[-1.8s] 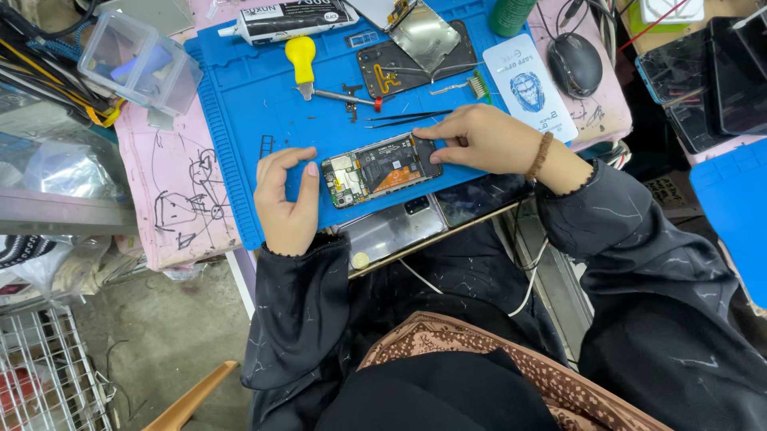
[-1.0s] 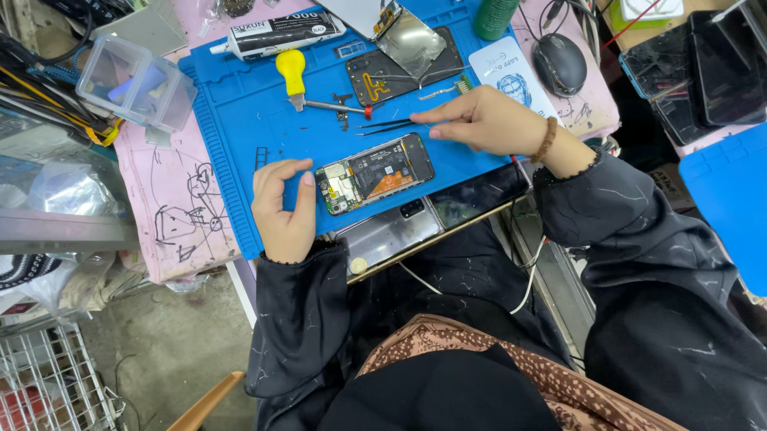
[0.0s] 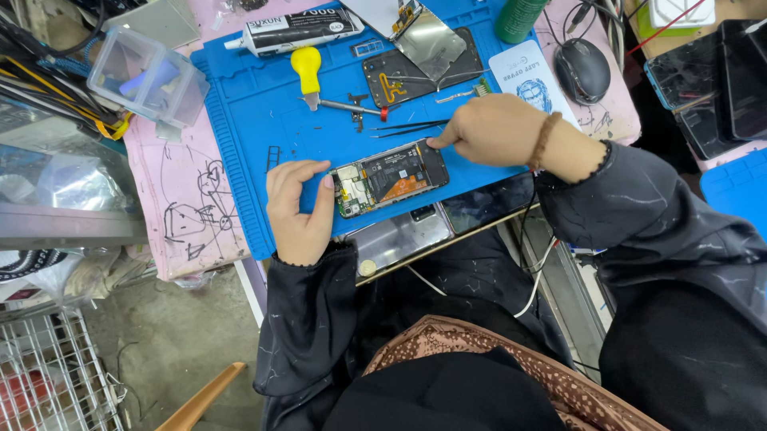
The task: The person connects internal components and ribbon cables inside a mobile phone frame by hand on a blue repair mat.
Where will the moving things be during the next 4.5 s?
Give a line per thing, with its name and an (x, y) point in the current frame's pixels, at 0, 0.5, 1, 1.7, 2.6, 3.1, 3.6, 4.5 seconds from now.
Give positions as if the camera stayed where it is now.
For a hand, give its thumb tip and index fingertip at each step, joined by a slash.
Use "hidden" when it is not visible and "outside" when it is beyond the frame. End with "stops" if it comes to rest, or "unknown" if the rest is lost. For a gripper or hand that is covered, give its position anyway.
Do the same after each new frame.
left hand: (327, 180)/(325, 168) (381, 225)/(351, 165) (378, 216)/(344, 165) (377, 211)/(345, 168) (378, 212)/(344, 168) (378, 214)/(343, 161) (382, 219)/(345, 162) (381, 226)/(341, 159)
right hand: (457, 142)/(435, 144) (433, 171)/(427, 143) (436, 150)/(422, 142) (433, 150)/(425, 146) (440, 188)/(420, 143) (431, 148)/(421, 139) (434, 153)/(425, 136) (427, 207)/(421, 151)

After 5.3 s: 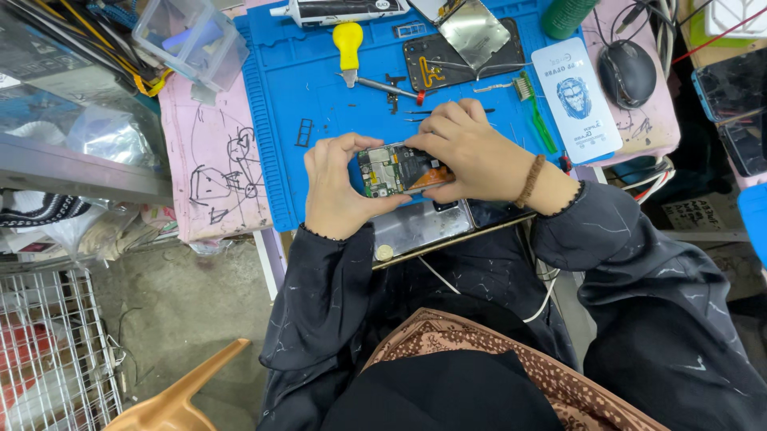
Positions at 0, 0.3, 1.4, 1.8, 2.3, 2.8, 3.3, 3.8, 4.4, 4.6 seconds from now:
opened phone with exposed battery: (410, 166) (411, 162) (413, 161) (417, 163) (421, 162) (425, 170) (413, 152) (414, 158) (421, 151) (421, 149)
left hand: (404, 198)/(367, 139) (403, 192)/(358, 123) (405, 199)/(384, 136) (388, 185)/(371, 139) (378, 178)/(360, 137) (379, 179)/(387, 160) (370, 170)/(372, 152) (387, 178)/(385, 162) (369, 179)/(382, 161) (372, 175)/(382, 161)
right hand: (434, 194)/(409, 144) (434, 187)/(410, 139) (453, 182)/(424, 129) (445, 159)/(424, 135) (447, 132)/(434, 127) (442, 132)/(425, 130) (450, 171)/(435, 138) (454, 155)/(445, 143) (455, 158)/(448, 150) (451, 163)/(445, 152)

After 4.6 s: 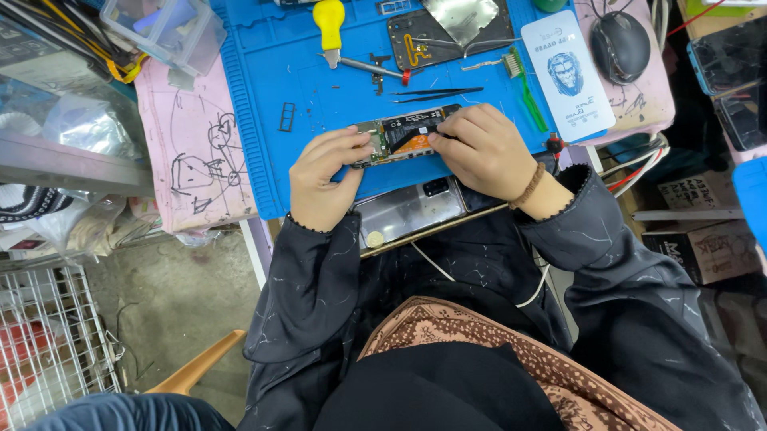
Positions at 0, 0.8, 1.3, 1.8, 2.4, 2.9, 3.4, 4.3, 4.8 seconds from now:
opened phone with exposed battery: (407, 135) (417, 138) (417, 139) (418, 141) (418, 142) (433, 134) (433, 135) (436, 122) (433, 127)
black charging cable with red multi-plug: (555, 144) (554, 143) (502, 127) (492, 123) (490, 125) (504, 130) (500, 129) (503, 118) (503, 118)
left hand: (359, 163)/(368, 149) (379, 181)/(374, 157) (378, 179)/(375, 161) (397, 178)/(394, 144) (451, 183)/(443, 111) (450, 176)/(437, 99) (450, 175)/(438, 102) (463, 158)/(456, 95) (451, 169)/(437, 81)
right hand: (439, 149)/(432, 138) (559, 155)/(567, 143) (502, 143)/(500, 130) (493, 139)/(492, 108) (488, 137)/(488, 113) (500, 145)/(511, 112) (492, 146)/(507, 124) (498, 131)/(503, 110) (477, 129)/(477, 99)

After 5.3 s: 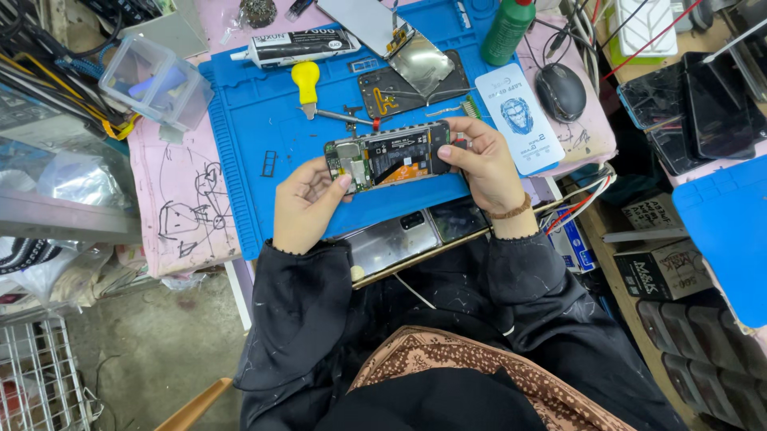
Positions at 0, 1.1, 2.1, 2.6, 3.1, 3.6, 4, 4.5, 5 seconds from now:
opened phone with exposed battery: (389, 156) (379, 171) (377, 173) stops
black charging cable with red multi-plug: (460, 144) (447, 152) (445, 155) (446, 155) stops
left hand: (345, 180)/(343, 160) (337, 180)/(344, 164) (338, 182)/(345, 165) (341, 183)/(346, 166) (342, 185)/(350, 168) (350, 188)/(353, 167) (362, 199)/(348, 164) (363, 199)/(350, 164) (350, 178)/(346, 170)
right hand: (443, 150)/(439, 125) (448, 151)/(444, 143) (447, 155)/(442, 148) (442, 157)/(440, 141) (431, 171)/(432, 162) (434, 168)/(432, 156) (430, 169)/(428, 153) stops

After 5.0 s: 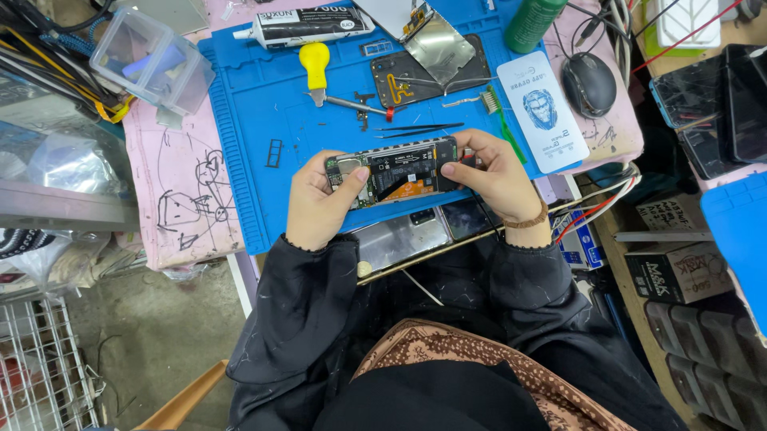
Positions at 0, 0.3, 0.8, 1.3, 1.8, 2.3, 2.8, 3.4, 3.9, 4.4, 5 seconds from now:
left hand: (362, 172)/(358, 163) (368, 186)/(360, 160) stops
right hand: (445, 170)/(443, 151) (445, 168)/(443, 148) (458, 156)/(452, 139) (462, 150)/(467, 152) (461, 156)/(464, 157) (461, 156)/(460, 154) (464, 150)/(464, 149) (466, 151)/(460, 146) (461, 153)/(456, 147) (461, 151)/(459, 146) (463, 149)/(462, 145)

